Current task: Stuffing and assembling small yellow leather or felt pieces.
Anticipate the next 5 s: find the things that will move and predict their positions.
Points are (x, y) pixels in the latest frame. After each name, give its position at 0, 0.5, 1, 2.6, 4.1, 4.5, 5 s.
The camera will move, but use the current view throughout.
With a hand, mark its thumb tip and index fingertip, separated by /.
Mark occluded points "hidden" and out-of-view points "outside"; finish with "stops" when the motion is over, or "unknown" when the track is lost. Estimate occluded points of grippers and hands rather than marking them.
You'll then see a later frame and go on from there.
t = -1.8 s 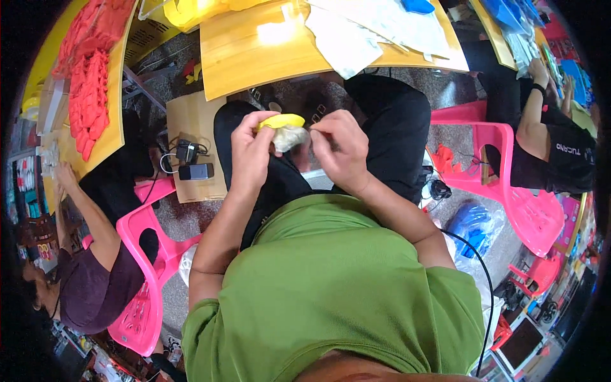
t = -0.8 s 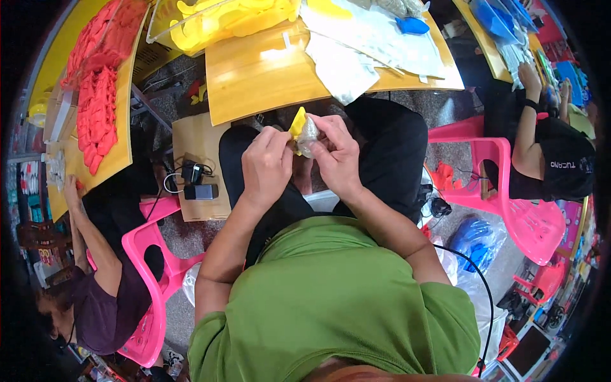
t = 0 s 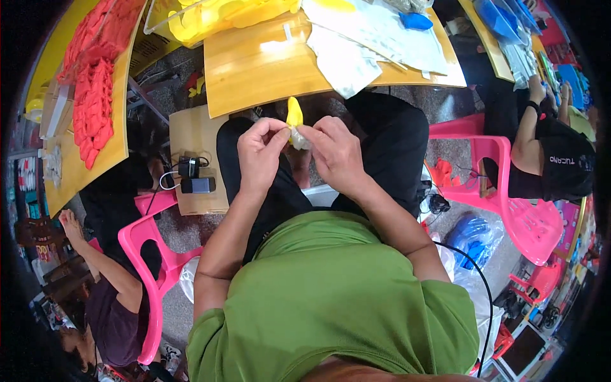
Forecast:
yellow felt banana-shaped piece: (294, 114) (291, 112) (282, 121) (293, 142) (305, 155) (296, 154) (292, 155)
small clear pouch of filling: (299, 138) (295, 137) (295, 138) (284, 155) hidden hidden hidden
left hand: (287, 130)/(289, 130) (286, 134)/(283, 132) (284, 140)/(279, 140) (291, 146)/(282, 147) (311, 176)/(297, 143) (312, 172)/(275, 127) (309, 170)/(264, 123)
right hand: (313, 145)/(303, 131) (307, 141)/(304, 132) (301, 141)/(303, 138) (304, 153)/(306, 153) (314, 149)/(312, 149) (309, 163)/(305, 156) (307, 164)/(303, 158)

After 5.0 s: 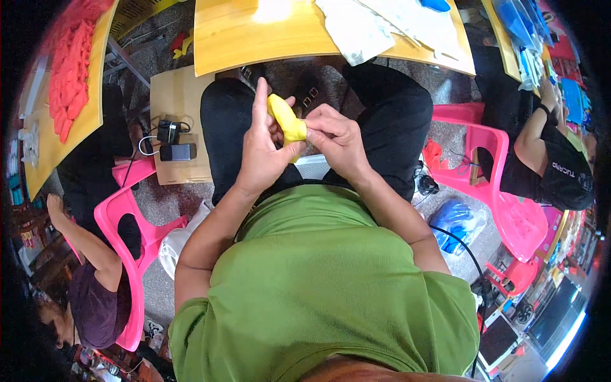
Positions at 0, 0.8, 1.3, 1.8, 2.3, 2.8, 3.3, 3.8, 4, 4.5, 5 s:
yellow felt banana-shaped piece: (288, 121) (298, 117) (283, 133) (302, 137) (302, 134) (296, 134) (288, 136) (288, 137) (293, 133) (295, 128) (304, 118)
left hand: (306, 140)/(260, 83) (319, 147)/(270, 89) (298, 138)/(303, 122) (298, 140)/(295, 116) (300, 127)/(291, 123) (295, 134)/(291, 123) (290, 137)/(289, 123) (286, 136)/(287, 125) (283, 128)/(285, 119) (290, 132)/(286, 127) (272, 125)/(276, 120)
right hand: (305, 132)/(301, 125) (313, 130)/(319, 127) (312, 138)/(320, 128) (313, 134)/(316, 138) (312, 130)/(312, 129) (306, 136)/(310, 128) (299, 149)/(304, 135) (308, 139)/(314, 135) (306, 142)/(311, 133) (303, 136)/(302, 119) (315, 119)/(314, 120)

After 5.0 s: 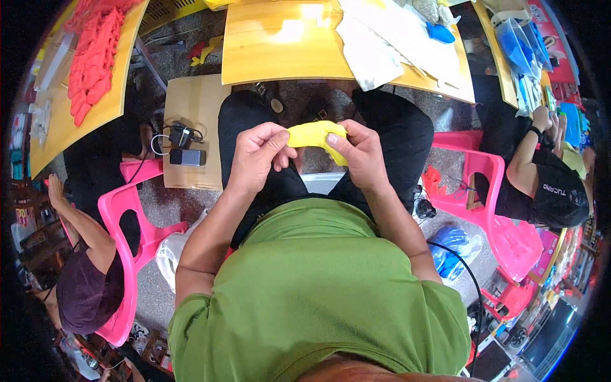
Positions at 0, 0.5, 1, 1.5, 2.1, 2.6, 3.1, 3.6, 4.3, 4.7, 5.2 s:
yellow felt banana-shaped piece: (317, 135) (312, 139) (320, 128) (310, 139) (313, 139) (323, 147) (320, 157) (314, 146) (326, 131) (330, 112) (339, 88)
small clear pouch of filling: hidden hidden hidden hidden (307, 133) (319, 147) hidden hidden hidden hidden hidden
left hand: (288, 138)/(291, 134) (305, 144)/(303, 139) (311, 165)/(312, 120) (304, 145)/(307, 122) (311, 148)/(312, 133) (312, 162)/(315, 141) (314, 162)/(306, 155) (319, 153)/(312, 130) (324, 126)/(328, 123) (323, 104)/(324, 97) (340, 93)/(332, 79)
right hand: (327, 136)/(326, 137) (323, 147)/(321, 144) (316, 150)/(319, 135) (319, 156)/(321, 147) (326, 149)/(325, 142) (328, 160)/(332, 143) (326, 167)/(330, 150) (337, 148)/(336, 145) (342, 131)/(349, 128) (342, 112)/(346, 106) (348, 84)/(352, 83)

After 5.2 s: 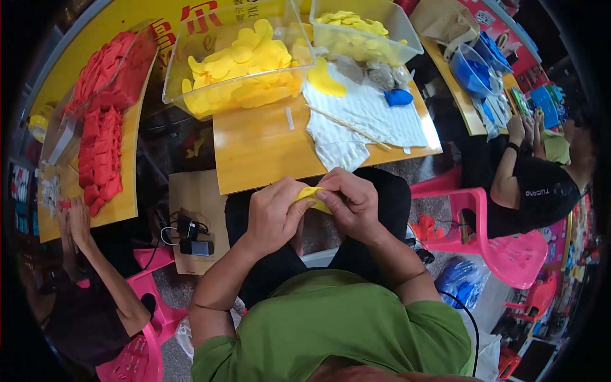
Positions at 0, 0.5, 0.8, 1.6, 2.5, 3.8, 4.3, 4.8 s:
yellow felt banana-shaped piece: (312, 198) (367, 45) hidden hidden hidden hidden hidden hidden
yellow felt banana-shaped piece: hidden hidden hidden (239, 40) (284, 196) (305, 224) (302, 220) (303, 226)
left hand: (314, 202)/(306, 190) (263, 156)/(249, 136) (265, 158)/(251, 138) (269, 159)/(254, 139) (264, 204)/(265, 195) (297, 213)/(291, 220) (296, 213)/(297, 203) (297, 218)/(302, 214)
right hand: (319, 193)/(322, 191) (385, 41)/(381, 45) outside (247, 34)/(250, 35) (309, 195)/(303, 189) (307, 224)/(311, 223) (307, 232)/(309, 230) (303, 247)/(305, 244)

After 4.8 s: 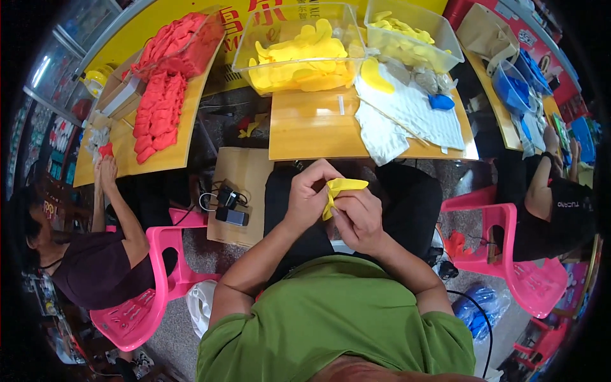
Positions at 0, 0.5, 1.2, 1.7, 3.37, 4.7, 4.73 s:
yellow felt banana-shaped piece: (340, 189) (335, 191) (340, 186) (339, 206) (323, 184) (323, 200) (322, 200)
left hand: (335, 184)/(341, 179) (335, 185)/(340, 177) (344, 190)/(337, 184) (344, 209)/(344, 218) (327, 193)/(314, 180) (327, 196)/(336, 183) (326, 196)/(334, 184)
right hand: (336, 208)/(339, 204) (330, 215)/(334, 210) (351, 186)/(356, 190) (345, 187)/(351, 187) (340, 193)/(343, 198) (327, 211)/(330, 206) (326, 212)/(329, 207)

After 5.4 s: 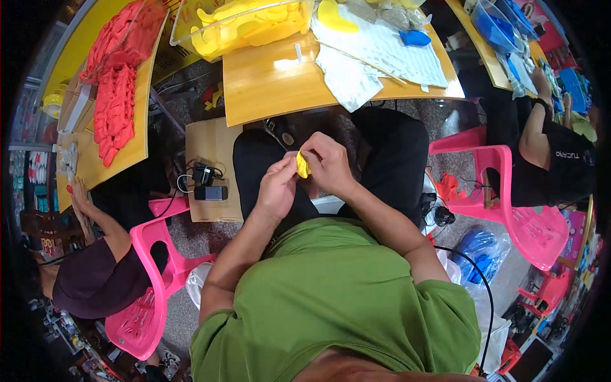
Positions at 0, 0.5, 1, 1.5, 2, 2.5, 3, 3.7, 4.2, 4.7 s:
yellow felt banana-shaped piece: (303, 165) (308, 147) (297, 151) (306, 160) (302, 170) (303, 172) (297, 148) (298, 129) (302, 140) (293, 125)
left hand: (292, 158)/(304, 152) (284, 153)/(289, 143) (273, 156)/(275, 165) (298, 158)/(293, 152) (287, 153)/(292, 158) (297, 168)/(298, 162) (278, 145)/(276, 137) (285, 138)/(284, 142) (281, 136)/(277, 130) (288, 124)/(283, 121)
right hand: (305, 152)/(307, 149) (310, 145)/(312, 139) (322, 149)/(323, 144) (318, 158)/(317, 155) (322, 160)/(322, 157) (323, 156)/(321, 152) (324, 132)/(321, 128) (308, 129)/(313, 107) (303, 122)/(307, 125) (299, 118)/(300, 114)

